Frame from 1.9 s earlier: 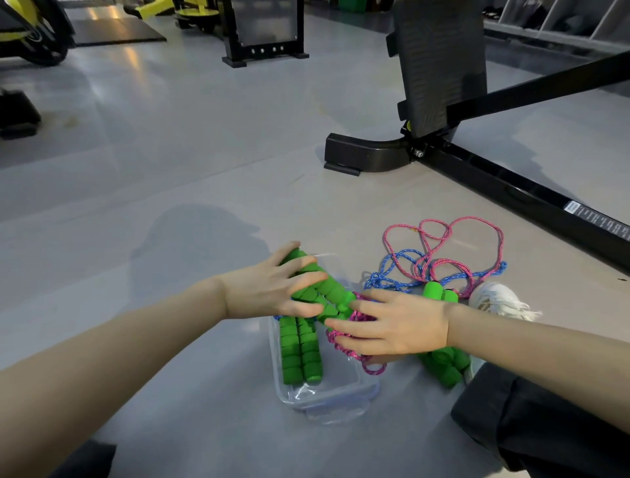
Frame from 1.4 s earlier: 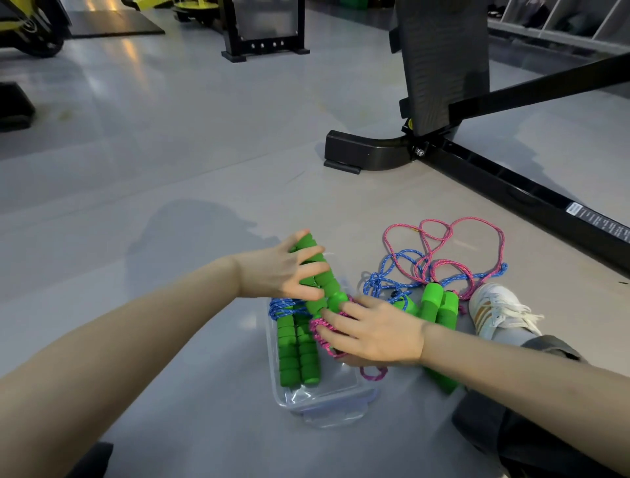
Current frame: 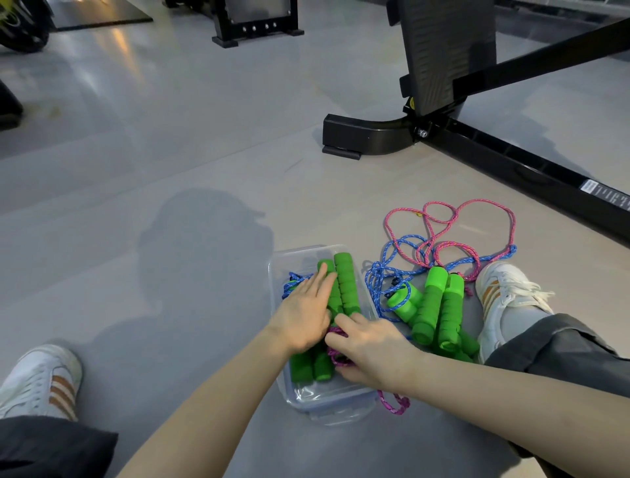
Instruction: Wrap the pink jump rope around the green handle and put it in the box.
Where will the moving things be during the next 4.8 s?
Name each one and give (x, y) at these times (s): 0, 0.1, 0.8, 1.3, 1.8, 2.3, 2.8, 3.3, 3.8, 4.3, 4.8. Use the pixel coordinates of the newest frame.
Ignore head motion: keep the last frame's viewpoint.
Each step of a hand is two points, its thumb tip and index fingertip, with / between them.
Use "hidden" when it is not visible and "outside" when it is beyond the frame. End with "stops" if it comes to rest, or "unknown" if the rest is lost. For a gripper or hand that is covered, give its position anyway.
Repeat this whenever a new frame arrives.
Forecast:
magenta-pink jump rope with green handles: (345, 304) (342, 302) (339, 320) (338, 327) (340, 322) (348, 318) (340, 319) (343, 319) (341, 310) (331, 310) (332, 316)
left hand: (325, 305)/(334, 266) (331, 302)/(330, 263) (332, 310)/(322, 270) (323, 314)/(312, 273) (334, 345)/(327, 303) (347, 347)/(345, 301) (321, 323)/(325, 310) (331, 381)/(332, 381) (329, 409)/(339, 341) (312, 374)/(314, 338) (437, 328)/(415, 316)
right hand: (344, 377)/(341, 350) (335, 367)/(343, 342) (331, 329)/(336, 288) (326, 331)/(319, 286) (320, 322)/(319, 283) (371, 314)/(373, 312) (364, 318)/(357, 317) (370, 356)/(387, 354) (379, 371)/(362, 350) (345, 351)/(336, 332) (464, 277)/(421, 244)

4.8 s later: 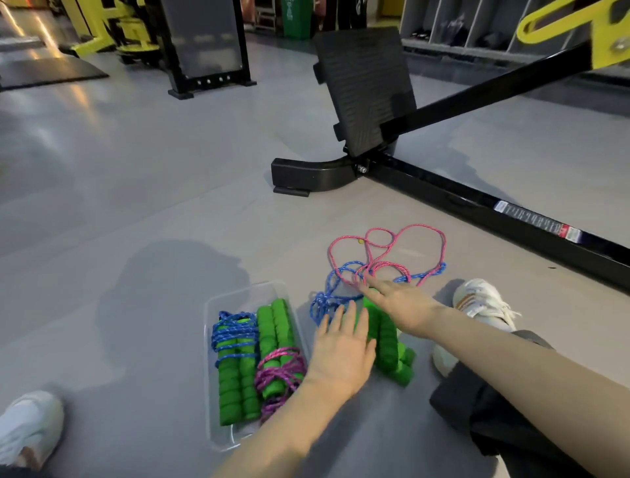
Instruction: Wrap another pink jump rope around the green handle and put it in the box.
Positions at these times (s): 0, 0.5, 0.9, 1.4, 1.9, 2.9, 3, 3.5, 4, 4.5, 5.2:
bright pink jump rope with green handles: (380, 328) (378, 320) (372, 329) (361, 307) (265, 247) (71, 248) outside outside outside (126, 169) outside
left hand: (370, 352)/(356, 342) (381, 373)/(369, 335) (352, 399)/(360, 350) (319, 370)/(346, 320) (207, 286)/(268, 262) (5, 281)/(74, 260) outside/(12, 269) outside outside/(12, 182) (66, 218)/(113, 197) outside
right hand: (393, 301)/(354, 274) (395, 304)/(366, 298) (395, 331)/(366, 310) (387, 316)/(365, 286) (306, 263)/(283, 226) (265, 277)/(266, 280) (274, 260)/(273, 264) (286, 149)/(287, 173) (263, 146)/(252, 129) (171, 215)/(167, 182) (256, 83)/(245, 106)

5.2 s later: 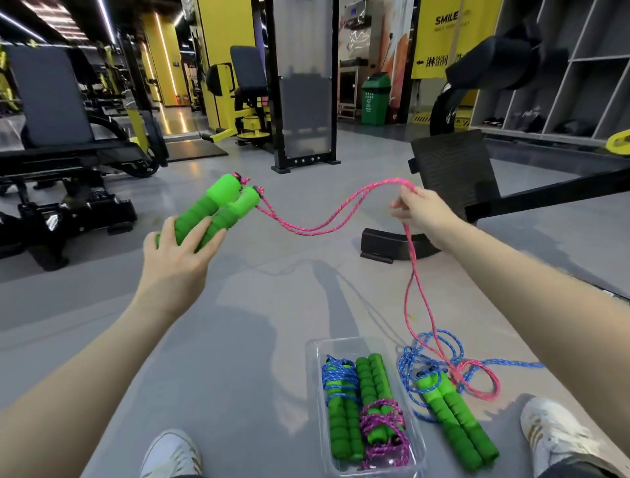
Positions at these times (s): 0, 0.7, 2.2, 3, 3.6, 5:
bright pink jump rope with green handles: (214, 214) (259, 193) (332, 265) (391, 267) (313, 238) (370, 243)
left hand: (190, 250)/(214, 227) (231, 235)/(256, 209) (301, 287)/(325, 281) (352, 289)/(387, 284) (276, 261)/(311, 248) (332, 266)/(367, 258)
right hand: (401, 190)/(394, 205) (384, 207)/(375, 217) (364, 275)/(372, 284) (397, 246)/(394, 250) (370, 266)/(365, 288) (395, 247)/(421, 259)

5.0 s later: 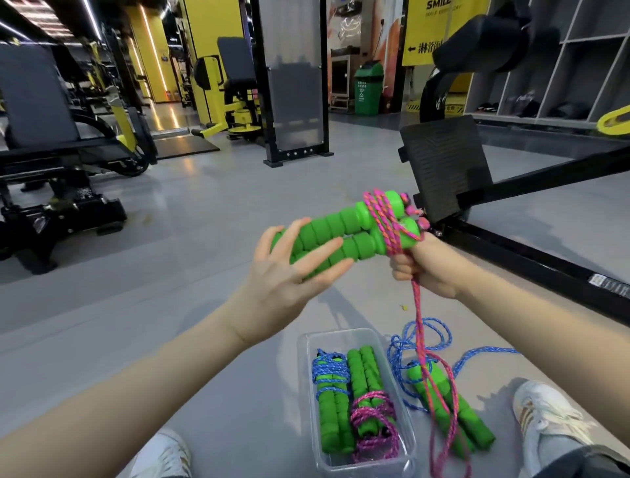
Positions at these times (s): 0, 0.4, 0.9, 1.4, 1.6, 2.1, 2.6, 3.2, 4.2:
bright pink jump rope with green handles: (349, 235) (295, 226) (276, 255) (385, 310) (398, 283) (319, 225) (270, 226) (326, 284) (314, 235)
left hand: (310, 260)/(344, 250) (264, 254)/(293, 238) (243, 277)/(271, 266) (349, 323)/(373, 320) (360, 301)/(386, 296) (287, 262)/(322, 237) (240, 257)/(267, 242) (296, 297)/(318, 294) (282, 266)/(312, 247)
right hand: (376, 237)/(403, 250) (358, 250)/(344, 263) (343, 251)/(348, 274) (374, 218)/(415, 240) (382, 216)/(411, 246) (366, 233)/(353, 251) (340, 258)/(344, 281) (353, 219)/(370, 239) (370, 246)/(373, 267)

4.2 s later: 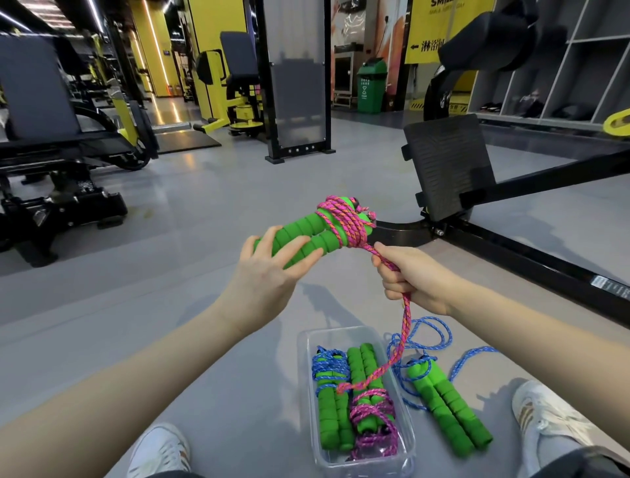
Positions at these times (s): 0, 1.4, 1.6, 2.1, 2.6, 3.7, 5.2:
bright pink jump rope with green handles: (317, 232) (395, 304) (394, 274) (328, 242) (319, 255) (347, 270) (330, 312)
left hand: (285, 261)/(315, 243) (356, 316)/(384, 313) (354, 294)/(384, 285) (300, 273)/(329, 252) (292, 284)/(321, 267) (329, 290)/(353, 277) (310, 330)/(332, 321)
right hand: (374, 243)/(376, 264) (395, 245)/(420, 261) (392, 264)/(393, 271) (366, 259)/(355, 270) (359, 276)/(357, 273) (360, 264)/(375, 237) (374, 327)/(349, 303)

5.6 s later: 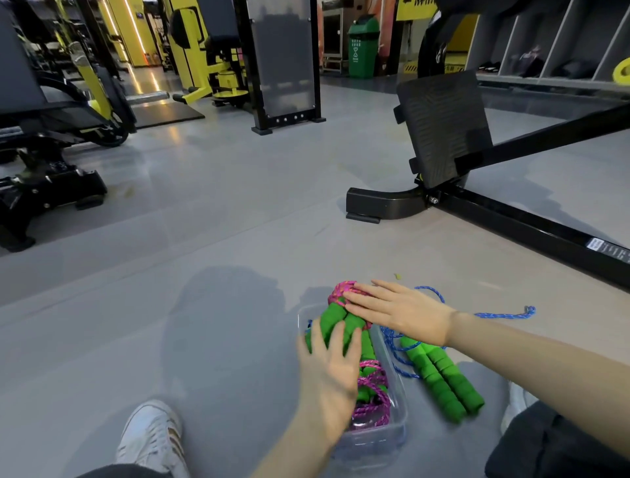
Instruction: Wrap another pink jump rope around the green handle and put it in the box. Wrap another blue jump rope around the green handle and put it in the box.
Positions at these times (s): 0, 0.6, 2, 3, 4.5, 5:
bright pink jump rope with green handles: (342, 317) (359, 353) (354, 348) (362, 353) stops
blue jump rope with green handles: (441, 376) (441, 376) (441, 376) (448, 363) (462, 363) (457, 363)
left hand: (343, 385)/(353, 343) (388, 404)/(388, 391) (387, 402)/(375, 384) (476, 413)/(458, 396) (432, 405)/(431, 405) (421, 421)/(446, 383)
right hand: (392, 309)/(348, 299) (392, 337)/(354, 331) (353, 348)/(349, 316) (426, 334)/(419, 324) (473, 381)/(448, 344) (473, 380)/(445, 343)

